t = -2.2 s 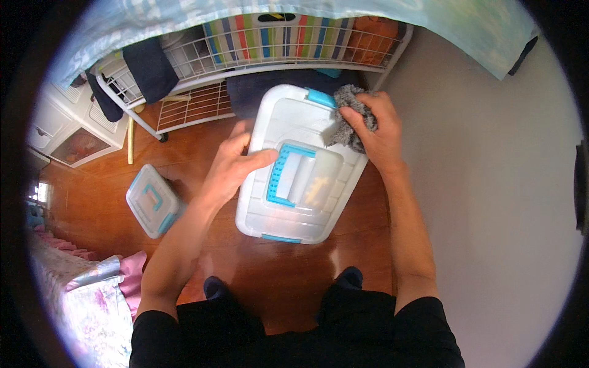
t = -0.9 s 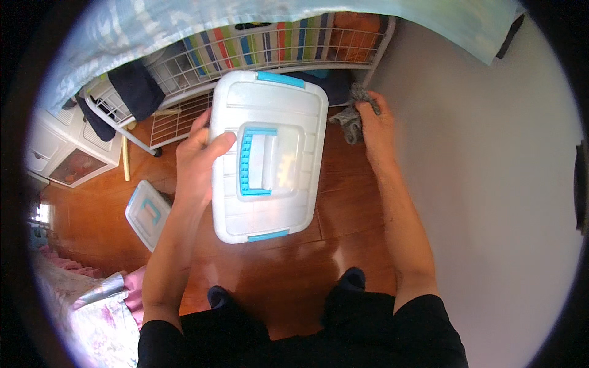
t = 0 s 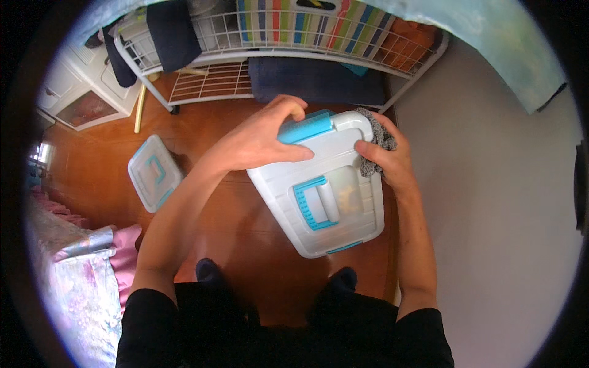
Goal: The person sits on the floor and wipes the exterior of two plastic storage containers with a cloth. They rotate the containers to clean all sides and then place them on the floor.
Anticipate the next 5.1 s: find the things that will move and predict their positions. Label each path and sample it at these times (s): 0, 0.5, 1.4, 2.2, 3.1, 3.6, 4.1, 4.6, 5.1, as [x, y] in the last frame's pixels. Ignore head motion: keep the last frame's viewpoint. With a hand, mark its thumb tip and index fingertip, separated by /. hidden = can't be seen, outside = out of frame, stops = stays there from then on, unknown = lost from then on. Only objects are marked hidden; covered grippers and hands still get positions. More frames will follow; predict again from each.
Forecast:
large white plastic storage box with blue handle: [320, 187] [327, 195] [326, 160] [312, 174] [289, 186] stops
gray cleaning cloth: [374, 141] [363, 143] [339, 139] [357, 157] [371, 177] [351, 183] [350, 146] [301, 136] [319, 127]
left hand: [306, 156]/[298, 120] [312, 176]/[305, 156] [288, 143]/[284, 139] [282, 154]/[277, 150] [254, 166]/[258, 168] [244, 165]/[251, 171] [266, 138]/[262, 128] [279, 129]/[287, 120] [300, 133]/[310, 108]
right hand: [359, 143]/[361, 115] [351, 133]/[345, 132] [331, 135]/[336, 134] [353, 149]/[359, 146] [374, 157]/[369, 161] [354, 163]/[346, 169] [356, 129]/[348, 127] [325, 122]/[307, 124] [336, 110]/[331, 98]

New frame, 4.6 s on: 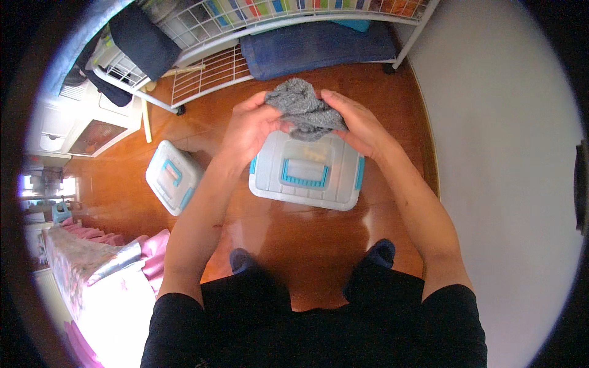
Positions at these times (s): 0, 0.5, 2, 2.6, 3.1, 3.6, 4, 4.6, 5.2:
gray cleaning cloth: [304, 109] [322, 95] [299, 150] [276, 170] [311, 147] [316, 166] [280, 146] [306, 186] [344, 200]
left hand: [278, 107]/[286, 95] [301, 107]/[307, 76] [308, 143]/[313, 137] [292, 162]/[302, 151] [303, 151]/[310, 144] [312, 174]/[325, 164] [280, 147]/[285, 139] [300, 186]/[307, 175] [336, 207]/[344, 194]
right hand: [327, 89]/[309, 95] [337, 72]/[330, 61] [352, 162]/[358, 153] stops

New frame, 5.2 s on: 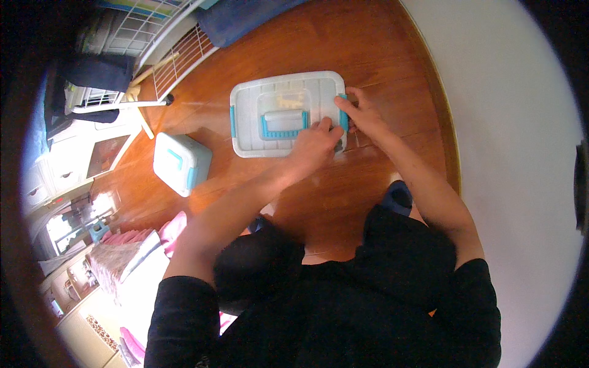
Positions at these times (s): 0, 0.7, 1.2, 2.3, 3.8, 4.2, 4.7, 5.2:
gray cleaning cloth: [337, 144] [331, 152] [356, 141] [329, 131] [288, 202] [337, 159] [269, 164] [294, 165]
left hand: [330, 152]/[336, 136] [331, 160]/[332, 137] [342, 158]/[344, 144] [339, 152]/[345, 132] [289, 202]/[294, 190] [326, 163]/[341, 148] [261, 165]/[269, 155] [284, 169]/[295, 156]
right hand: [335, 98]/[344, 92] [371, 109]/[370, 116] [349, 116]/[344, 119] [342, 114]/[347, 118] [337, 114]/[341, 116] [339, 114]/[343, 118] stops

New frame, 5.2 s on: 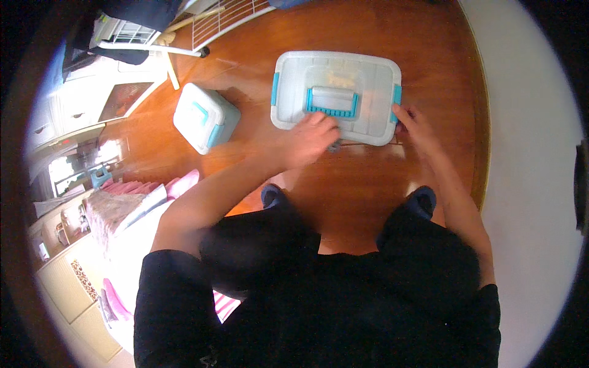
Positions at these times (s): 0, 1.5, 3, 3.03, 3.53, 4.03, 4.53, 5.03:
gray cleaning cloth: [333, 144] [299, 70] hidden hidden [337, 181] [358, 129] [342, 198] [376, 87]
left hand: [322, 146]/[336, 136] [290, 73]/[296, 68] [311, 140]/[317, 130] [322, 141]/[328, 132] [324, 183]/[340, 165] [347, 132]/[353, 125] [344, 196]/[350, 187] [307, 84]/[305, 65]
right hand: [394, 105]/[393, 110] [382, 115]/[400, 91] [378, 110]/[396, 90] [378, 111]/[396, 91] [377, 109]/[396, 91] [376, 109]/[395, 90] [392, 112]/[405, 94] [382, 98]/[367, 68]

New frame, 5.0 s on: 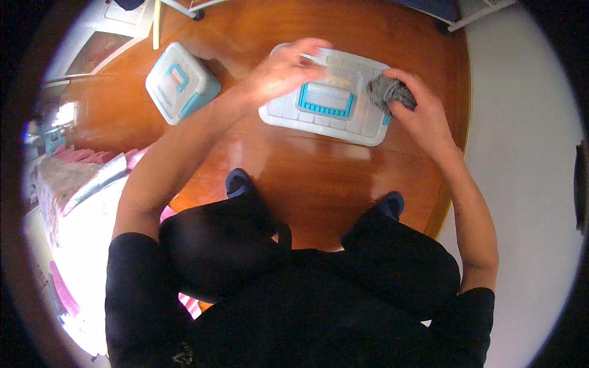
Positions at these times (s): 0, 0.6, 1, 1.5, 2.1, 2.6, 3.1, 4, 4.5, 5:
gray cleaning cloth: [390, 94] [392, 84] [356, 75] [319, 61] [304, 58] [296, 61] [291, 80] [292, 111] [330, 62] [358, 89]
left hand: [321, 72]/[320, 53] [280, 69]/[273, 75] [281, 71]/[277, 74] [285, 70]/[277, 73] [274, 65]/[284, 69] [276, 65]/[286, 68] [278, 66]/[287, 71] [274, 65]/[281, 68] stops
right hand: [393, 105]/[388, 74] [390, 101]/[381, 83] [362, 85]/[350, 70] [320, 65]/[311, 50] [309, 63]/[301, 48] [298, 65]/[295, 50] [297, 90]/[284, 79] [303, 107]/[288, 110] [335, 69]/[321, 61] [359, 94]/[347, 88]

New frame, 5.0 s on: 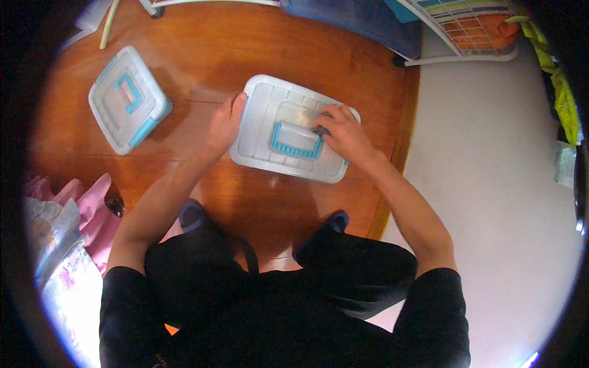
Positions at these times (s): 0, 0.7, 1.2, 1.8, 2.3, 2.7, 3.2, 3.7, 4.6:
gray cleaning cloth: [322, 127] [323, 105] [314, 103] [330, 140] [331, 174] [321, 173] [280, 162] [346, 154] [331, 187]
left hand: [241, 94]/[242, 96] [240, 95]/[242, 102] [241, 96]/[241, 102] [249, 97]/[245, 102] [245, 95]/[241, 102] [247, 94]/[242, 97] [248, 93]/[241, 99] [253, 98]/[242, 94] [256, 96]/[241, 95]
right hand: [323, 132]/[312, 125] [326, 115]/[317, 101] [313, 114]/[306, 102] [331, 150]/[322, 136] [343, 177]/[331, 167] [328, 184]/[319, 170] [291, 176]/[276, 168] [349, 164]/[342, 153] [331, 184]/[328, 174]

